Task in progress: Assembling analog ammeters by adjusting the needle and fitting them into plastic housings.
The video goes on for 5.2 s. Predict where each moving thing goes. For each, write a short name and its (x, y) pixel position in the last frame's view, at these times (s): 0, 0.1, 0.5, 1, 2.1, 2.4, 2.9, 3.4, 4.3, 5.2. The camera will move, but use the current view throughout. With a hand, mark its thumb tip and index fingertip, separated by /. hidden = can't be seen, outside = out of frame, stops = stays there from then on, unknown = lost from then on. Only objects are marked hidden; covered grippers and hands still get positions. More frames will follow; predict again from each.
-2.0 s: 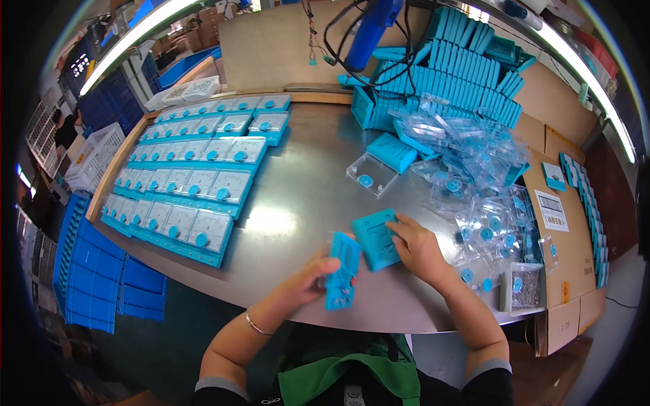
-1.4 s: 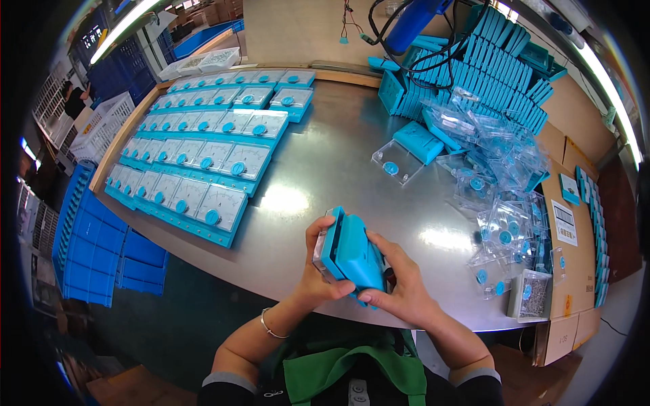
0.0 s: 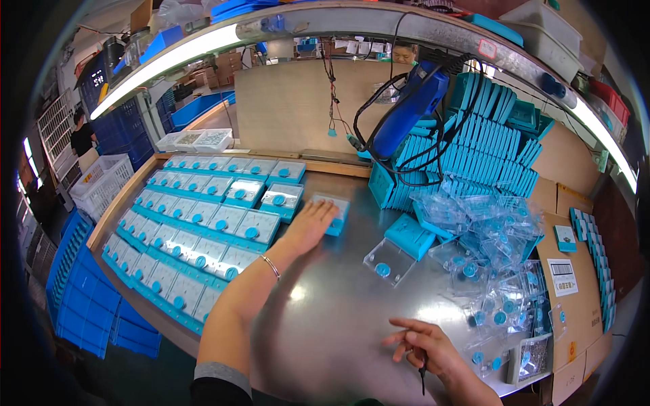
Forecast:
teal ammeter with white dial: (327, 211) (325, 196) (318, 181) stops
teal plastic back housing: (331, 223) (329, 207) hidden hidden hidden hidden hidden hidden hidden hidden
teal ammeter with white dial: (566, 239) (566, 239) (566, 239) (566, 239) (367, 328) (372, 345) (373, 354) (344, 336) (323, 316) (313, 328)
clear cover with teal knob: (389, 262) (389, 262) (389, 262) (389, 262) (389, 262) (389, 262) (389, 262) (389, 262) (388, 350) (387, 350)
small black screwdriver: (422, 376) (429, 374) (527, 333) (575, 297) (438, 375) (414, 366) (424, 377) (429, 317) hidden hidden
left hand: (324, 224)/(337, 208) (321, 209)/(334, 192) (308, 202)/(322, 178) (399, 392)/(421, 379) (371, 350)/(381, 339) (378, 373)/(381, 359) (390, 378)/(391, 366) (359, 366)/(359, 353) (334, 349)/(335, 337) (304, 349)/(312, 338)
right hand: (410, 333)/(394, 321) (415, 338)/(400, 327) (480, 339)/(475, 322) (565, 273)/(564, 265) (440, 335)/(433, 321) (457, 319)/(450, 307) (460, 335)/(455, 324) (427, 271)/(420, 264) (398, 364)/(400, 335) (396, 369)/(395, 341)

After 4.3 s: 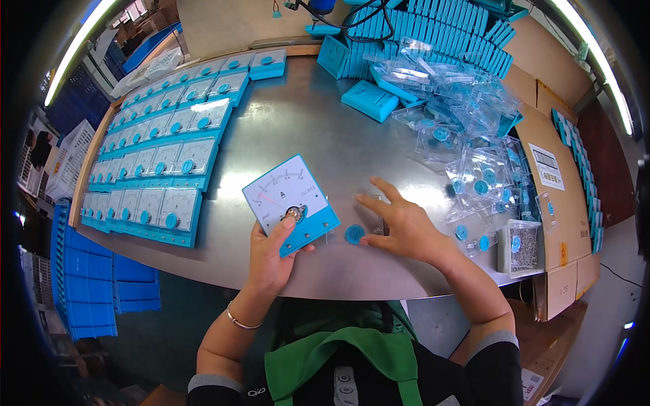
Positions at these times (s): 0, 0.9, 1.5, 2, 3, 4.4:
teal ammeter with white dial: (290, 205) (284, 220) (349, 244) (346, 239) (347, 237) (358, 240)
clear cover with teal knob: (355, 221) (354, 222) (343, 227) (332, 229) (327, 233) (345, 238)
left hand: (289, 220)/(291, 208) (261, 229)/(270, 218) (300, 231)/(334, 232) (290, 233)/(326, 233) (315, 248)/(331, 239) (325, 267)/(337, 246)
right hand: (368, 239)/(365, 203) (369, 246)/(362, 211) (360, 252)/(351, 211) (352, 256)/(336, 218) (354, 261)/(337, 223) (350, 272)/(345, 265)

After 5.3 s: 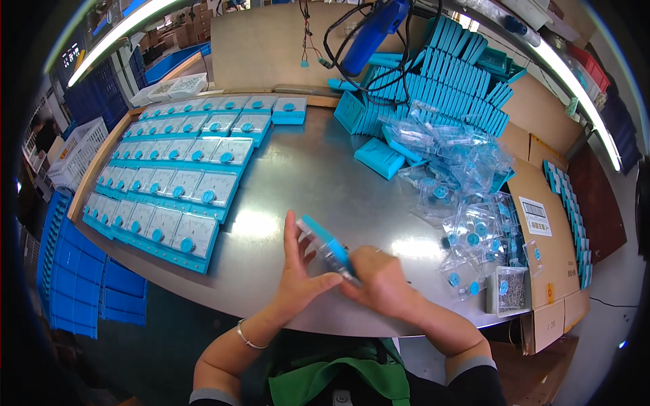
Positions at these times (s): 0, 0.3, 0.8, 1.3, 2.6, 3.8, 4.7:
teal ammeter with white dial: (329, 250) (313, 241) (316, 256) (320, 270) (315, 208) (285, 135) (285, 135)
clear cover with teal knob: (320, 251) (297, 235) (301, 254) (304, 265) (317, 200) (286, 130) (286, 130)
teal plastic back housing: (380, 158) (380, 158) (359, 242) (357, 251) (319, 224) hidden hidden
small black screwdriver: hidden hidden hidden (394, 267) (371, 259) hidden hidden
left hand: (337, 271)/(295, 216) (321, 250)/(293, 202) (310, 243)/(317, 221) (324, 282)/(312, 230) (314, 247)/(328, 217) (416, 337)/(438, 325) (429, 337)/(451, 326)
right hand: (344, 275)/(354, 265) (362, 177)/(372, 161) (385, 263)/(377, 246) (366, 284)/(375, 235) (354, 205)/(342, 210) (567, 270)/(578, 265) (569, 263)/(570, 263)

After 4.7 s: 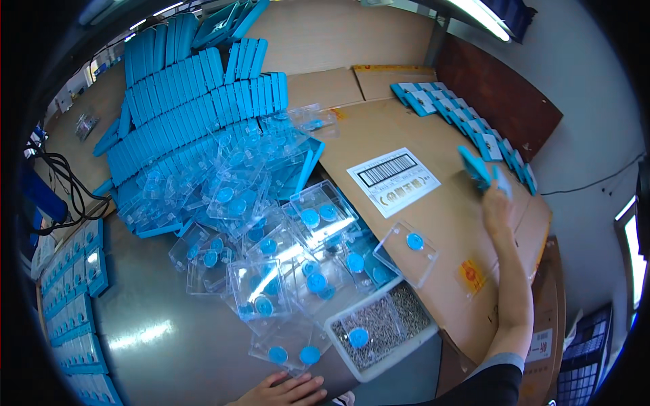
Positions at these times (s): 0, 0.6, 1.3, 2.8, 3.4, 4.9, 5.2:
teal ammeter with white dial: (501, 183) (421, 199) (414, 192) (180, 393) (199, 402) (166, 388) (216, 400)
teal ammeter with white dial: (471, 166) (335, 216) (327, 216) stops
teal ammeter with white dial: (480, 171) (380, 203) (366, 189) stops
clear cover with teal knob: (369, 328) (369, 328) (369, 328) (369, 328) (369, 328) (369, 328) (361, 317)
clear cover with teal knob: hidden (271, 344) (271, 344) (271, 344) (271, 344) (199, 328) (152, 326)
clear cover with teal knob: hidden (293, 351) (293, 351) (293, 351) (293, 351) (219, 336) (158, 316)
left hand: outside/(323, 391) outside outside (180, 405)/(184, 390) outside/(202, 399) (167, 401)/(165, 386) outside/(217, 393)
right hand: (491, 193)/(493, 192) (411, 229)/(420, 207) (420, 211)/(430, 202) (128, 374)/(123, 362) (147, 374)/(140, 363) (213, 383)/(206, 342) (357, 319)/(373, 316)

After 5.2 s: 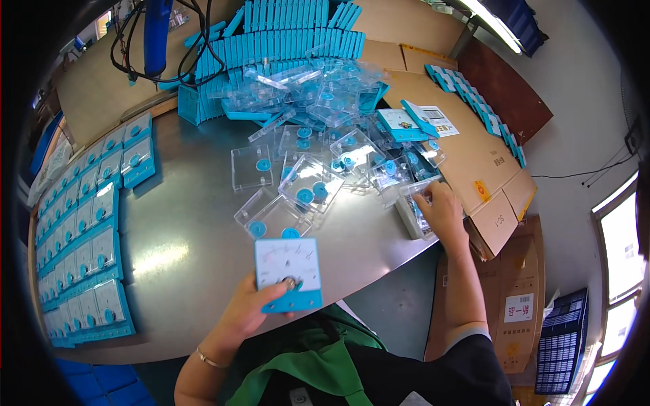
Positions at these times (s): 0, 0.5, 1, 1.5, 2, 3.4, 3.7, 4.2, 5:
teal ammeter with white dial: (288, 274) (272, 221) (192, 257) (199, 260) (202, 283) (262, 283) (266, 283) (263, 285) (266, 293)
clear cover with teal knob: (419, 195) (445, 181) (270, 265) (267, 268) (270, 258) (261, 273) (266, 272) (263, 275) (274, 285)
left hand: (282, 283)/(287, 269) (263, 230)/(268, 217) (191, 269)/(193, 253) (197, 274)/(199, 259) (193, 296)/(201, 282) (249, 310)/(258, 286) (253, 308)/(264, 287) (248, 311)/(262, 289) (265, 315)/(235, 267)
right hand: (415, 198)/(426, 198) (446, 182)/(448, 185) (319, 274)/(320, 268) (289, 290)/(263, 265) (292, 286)/(268, 253) (282, 287)/(271, 289) (280, 298)/(273, 294) (275, 309)/(270, 300) (290, 274)/(279, 250)

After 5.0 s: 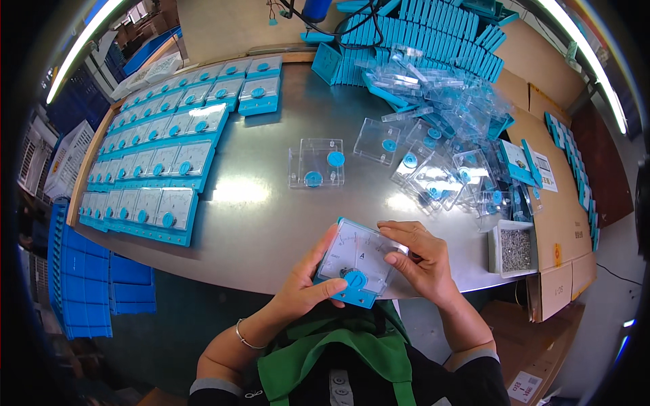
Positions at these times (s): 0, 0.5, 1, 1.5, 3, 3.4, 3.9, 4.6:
small black screwdriver: hidden hidden hidden hidden (431, 243) hidden hidden (376, 260)
teal ammeter with white dial: (355, 264) (357, 279) (339, 232) (268, 197) (277, 227) (278, 230) (279, 236) (326, 216)
clear cover with teal knob: (364, 260) (365, 273) (341, 224) (255, 195) (249, 227) (257, 228) (272, 234) (329, 205)
teal plastic back housing: hidden hidden hidden hidden (361, 231) (383, 229) (303, 233) (344, 242)
left hand: (345, 283)/(334, 228) (346, 296)/(342, 243) (330, 256)/(292, 197) (274, 206)/(247, 159) (271, 244)/(262, 186) (275, 250)/(267, 188) (300, 267)/(283, 196) (331, 264)/(342, 222)
right hand: (389, 255)/(386, 230) (367, 247)/(373, 243) (363, 266)/(367, 269) (334, 155)/(338, 152) (358, 236)/(363, 201) (389, 268)/(383, 217) (319, 285)/(325, 216) (369, 195)/(344, 205)

